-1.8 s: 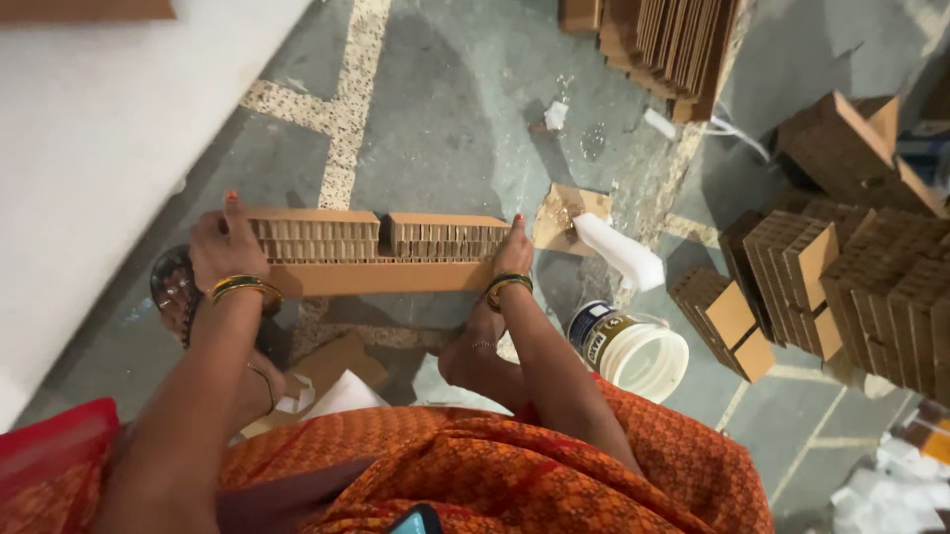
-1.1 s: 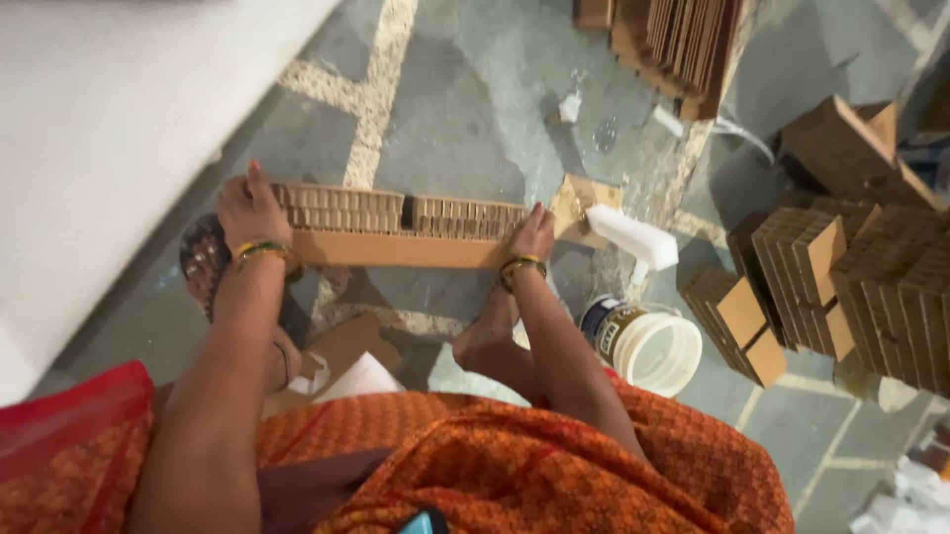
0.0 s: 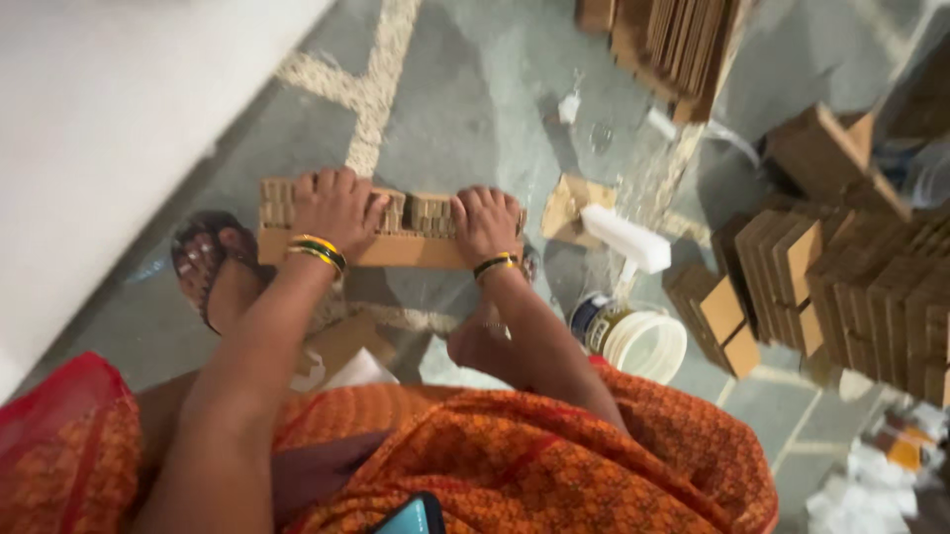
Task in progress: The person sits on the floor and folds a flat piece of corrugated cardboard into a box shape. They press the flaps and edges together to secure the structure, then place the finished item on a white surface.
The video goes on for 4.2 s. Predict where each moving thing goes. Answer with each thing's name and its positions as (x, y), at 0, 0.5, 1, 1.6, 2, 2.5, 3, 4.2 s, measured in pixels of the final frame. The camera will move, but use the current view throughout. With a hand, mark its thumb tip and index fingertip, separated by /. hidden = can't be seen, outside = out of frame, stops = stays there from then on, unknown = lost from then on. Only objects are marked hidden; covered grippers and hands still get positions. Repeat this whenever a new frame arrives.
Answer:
honeycomb cardboard block assembly: (398, 227) (400, 232) (408, 231) (370, 244) (379, 235) (411, 234) (417, 214) (430, 224)
left hand: (385, 203)/(367, 192) (382, 203)/(371, 193) (388, 206)/(377, 197) (416, 233)/(406, 204) (421, 227)/(408, 204) (330, 166)/(276, 136) (295, 181)/(268, 183) (310, 163)/(285, 169)
right hand: (454, 203)/(458, 196) (390, 206)/(403, 182) (397, 209)/(409, 185) (441, 213)/(456, 185) (439, 209)/(454, 179) (530, 204)/(538, 197) (544, 212)/(537, 210) (550, 214)/(538, 219)

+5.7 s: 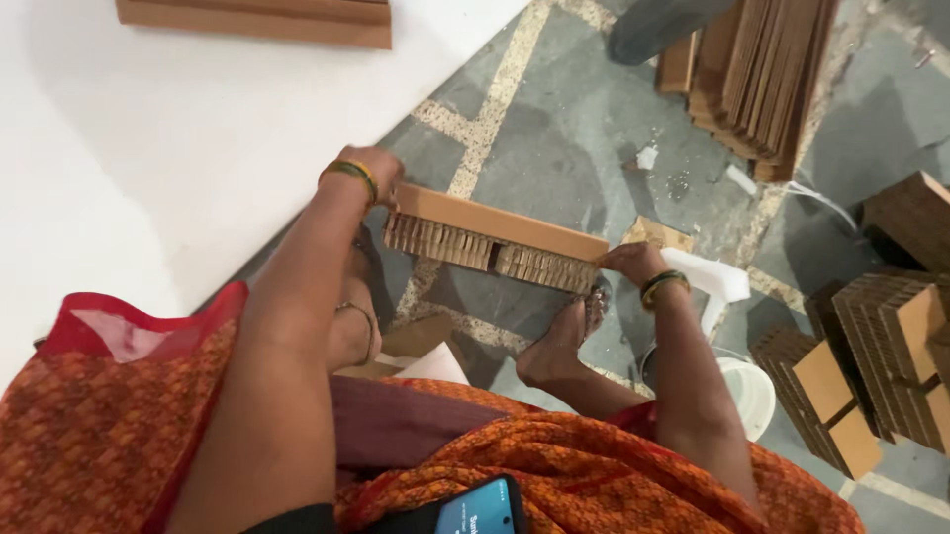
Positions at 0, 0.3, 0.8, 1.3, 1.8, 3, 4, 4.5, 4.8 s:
honeycomb cardboard block assembly: (497, 237) (482, 244) (471, 245) (469, 242) (465, 243) (471, 246) (483, 240) (478, 245) (466, 233)
left hand: (389, 211)/(389, 186) (382, 202)/(385, 194) (356, 221)/(367, 210) (360, 218)/(372, 209) (358, 218)/(374, 207) (371, 206)/(384, 204) (401, 189)/(408, 189) (432, 230)/(441, 199) (572, 350)/(585, 328)
right hand: (601, 268)/(607, 253) (590, 267)/(584, 236) (578, 273)/(569, 246) (576, 273)/(576, 251) (574, 272)/(573, 248) (574, 265)/(568, 240) (577, 256)/(570, 228) (542, 255)/(540, 218) (485, 255)/(509, 209)

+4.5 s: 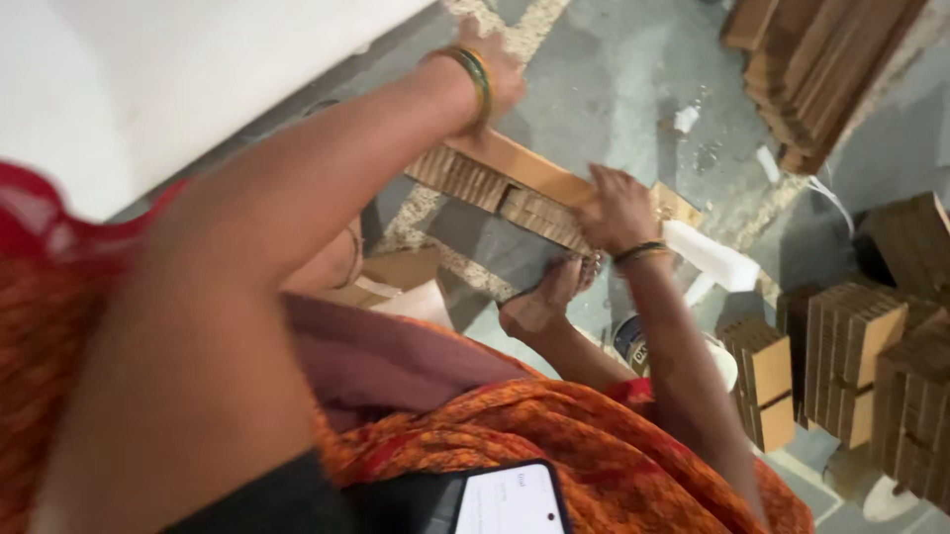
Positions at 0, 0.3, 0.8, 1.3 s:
honeycomb cardboard block assembly: (514, 179) (505, 164) (521, 154) (559, 140)
left hand: (472, 154)/(491, 117) (627, 367)/(638, 335) unknown
right hand: (581, 212)/(593, 169) (519, 195)/(562, 149) (537, 190)/(584, 143) (575, 160)/(626, 121)

